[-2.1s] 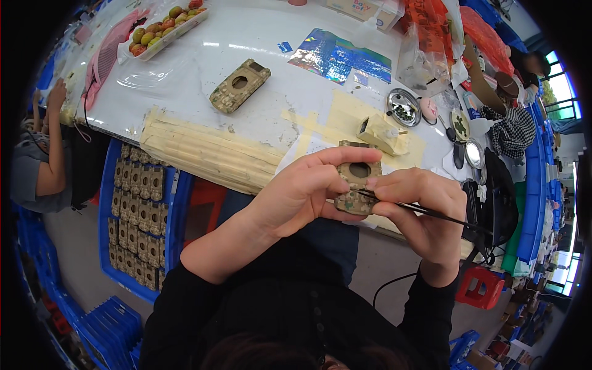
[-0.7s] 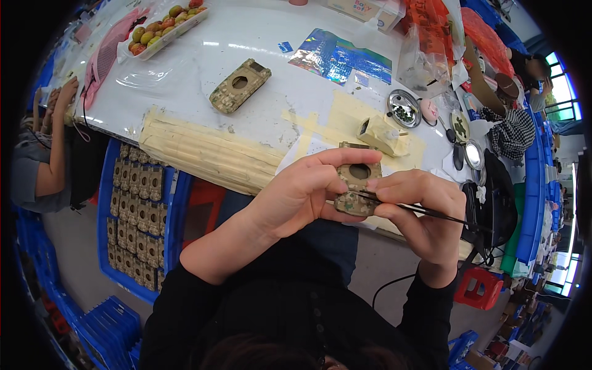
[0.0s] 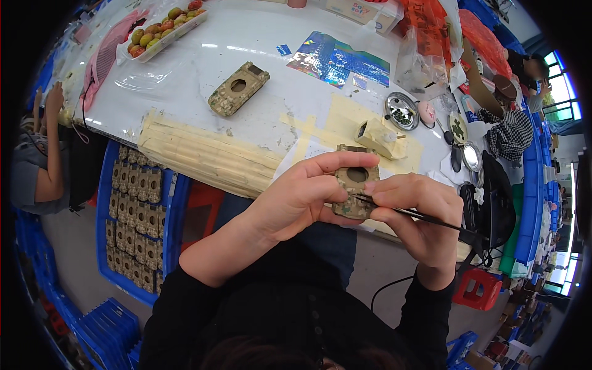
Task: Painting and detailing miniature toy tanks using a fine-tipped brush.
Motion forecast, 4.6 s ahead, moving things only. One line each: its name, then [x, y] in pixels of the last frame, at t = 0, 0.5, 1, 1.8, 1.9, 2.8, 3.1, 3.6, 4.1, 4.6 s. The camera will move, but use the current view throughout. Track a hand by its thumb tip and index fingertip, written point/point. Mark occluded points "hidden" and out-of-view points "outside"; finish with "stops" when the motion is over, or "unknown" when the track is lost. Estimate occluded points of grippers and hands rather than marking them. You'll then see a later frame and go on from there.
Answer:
camouflage toy tank hull: [356, 183] [356, 184] [355, 184] [354, 184] [354, 183] [354, 187] [346, 179] [349, 177] [346, 176] [342, 176]
black fine-tipped tweezers: [418, 216] [417, 216] [417, 216] [415, 219] [415, 219] [422, 193] [434, 201] [439, 208] [442, 207] [443, 205]
right hand: [371, 215]/[381, 200] [368, 215]/[381, 199] [370, 217]/[380, 201] [366, 220]/[378, 202] [366, 219]/[379, 201] [398, 192]/[396, 181] [416, 202]/[414, 187] [433, 213]/[425, 194] [442, 212]/[427, 192] [443, 209]/[429, 191]

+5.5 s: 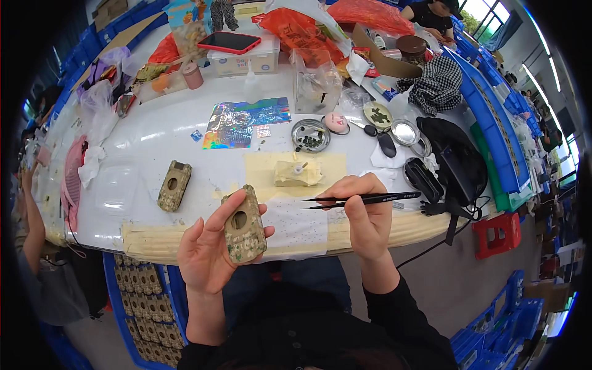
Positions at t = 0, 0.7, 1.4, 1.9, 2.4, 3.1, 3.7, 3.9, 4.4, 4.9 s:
camouflage toy tank hull: [243, 226] [241, 226] [232, 220] [232, 215] [229, 205] [232, 193] [244, 207] [235, 201] [163, 232] [195, 228]
black fine-tipped tweezers: [364, 200] [369, 198] [373, 190] [365, 186] [372, 187] [357, 194] [359, 191] [362, 191] stops
left hand: [195, 216]/[242, 193] [196, 217]/[239, 192] [198, 215]/[227, 189] [184, 206]/[214, 177] [179, 196]/[204, 169] [205, 193]/[199, 155] [216, 207]/[218, 166] [205, 201]/[206, 163] [138, 236]/[139, 202] [183, 232]/[164, 200]
right hand: [346, 201]/[339, 195] [360, 195]/[346, 191] [378, 188]/[362, 183] [372, 186]/[353, 175] [371, 183]/[354, 170] [347, 190]/[337, 178] [351, 180]/[341, 173] [354, 179]/[344, 172] [350, 169]/[339, 161] [351, 169]/[343, 161]

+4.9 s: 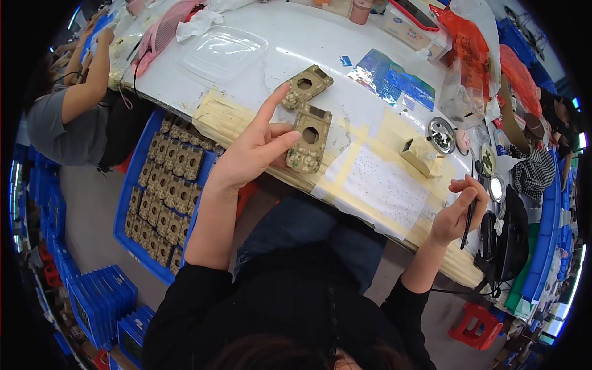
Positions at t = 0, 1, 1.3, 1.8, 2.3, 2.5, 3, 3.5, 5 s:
black fine-tipped tweezers: [470, 208] [473, 210] [474, 212] [476, 216] [485, 218] [489, 219] [496, 215] [496, 221] [448, 221]
small red plastic bag: hidden hidden hidden [264, 186] [251, 195] [250, 200] [249, 201] [249, 197] hidden
left hand: [298, 135]/[289, 93] [263, 195]/[256, 187] [259, 184]/[254, 173] [271, 215]/[270, 203] [260, 244]/[274, 214] [254, 241]/[273, 215] [250, 241]/[268, 219] [252, 230]/[267, 201] [259, 93]/[269, 128]

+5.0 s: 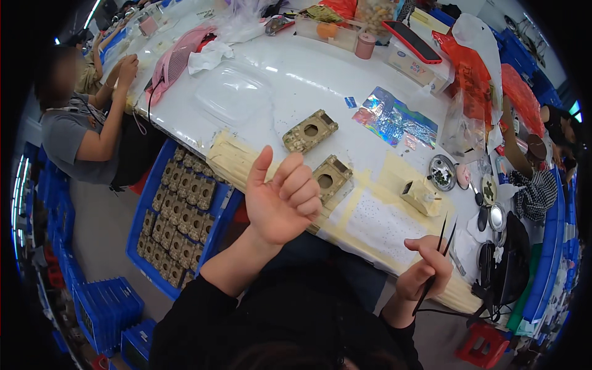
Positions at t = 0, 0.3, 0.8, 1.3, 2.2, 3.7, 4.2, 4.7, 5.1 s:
camouflage toy tank hull: [328, 180] [328, 180] [328, 180] [328, 180] [370, 201] [371, 189] [376, 196] [382, 204] [384, 205]
black fine-tipped tweezers: [435, 265] [424, 269] [421, 271] [338, 221] [392, 241] [442, 223] [465, 246] [436, 242] [434, 243]
thin glue applicator needle: hidden hidden hidden hidden hidden [430, 196] [451, 209] [410, 215] [408, 216]
left hand: [266, 147]/[276, 182] [368, 235]/[354, 230] [351, 222]/[373, 196] [250, 159]/[265, 139] [346, 186]/[377, 193] [353, 175]/[385, 184] [359, 181]/[388, 190] [366, 189]/[394, 197] [367, 190]/[396, 199]
right hand: [429, 271]/[425, 245] [409, 266]/[412, 253] [401, 262]/[410, 260] [311, 224]/[332, 213] [357, 241]/[381, 234] [436, 201]/[442, 196] [456, 215]/[462, 212] [419, 216]/[422, 212] [418, 215]/[420, 212]

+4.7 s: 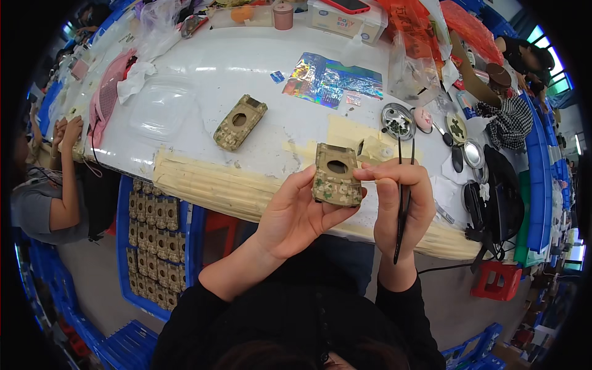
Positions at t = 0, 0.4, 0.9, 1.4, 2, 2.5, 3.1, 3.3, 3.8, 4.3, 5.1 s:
camouflage toy tank hull: [337, 174] [338, 175] [339, 175] [306, 169] [256, 220] [270, 202] [281, 197] [282, 197] [283, 195] [282, 195] [324, 185]
black fine-tipped tweezers: [403, 203] [402, 205] [402, 201] [428, 187] [413, 176] [417, 222] [406, 220] [403, 220] [401, 219] [402, 221] [421, 215]
thin glue applicator needle: [364, 180] [362, 182] [362, 181] [408, 155] [393, 153] stops
left hand: [308, 164]/[346, 164] [309, 165]/[348, 164] [310, 163]/[347, 164] [276, 162]/[316, 156] [217, 218]/[326, 169] [231, 213]/[307, 166] [237, 207]/[309, 166] [238, 205]/[311, 165] [240, 203]/[313, 165] [240, 201]/[313, 166] [295, 179]/[333, 168]
right hand: [374, 179]/[377, 173] [373, 178]/[375, 174] [371, 177]/[374, 174] [423, 153]/[425, 158] [397, 154]/[409, 143] [410, 217]/[418, 188] [384, 216]/[385, 215] [381, 217]/[382, 215] [379, 216]/[381, 215] [380, 217]/[381, 215] [404, 212]/[405, 209]

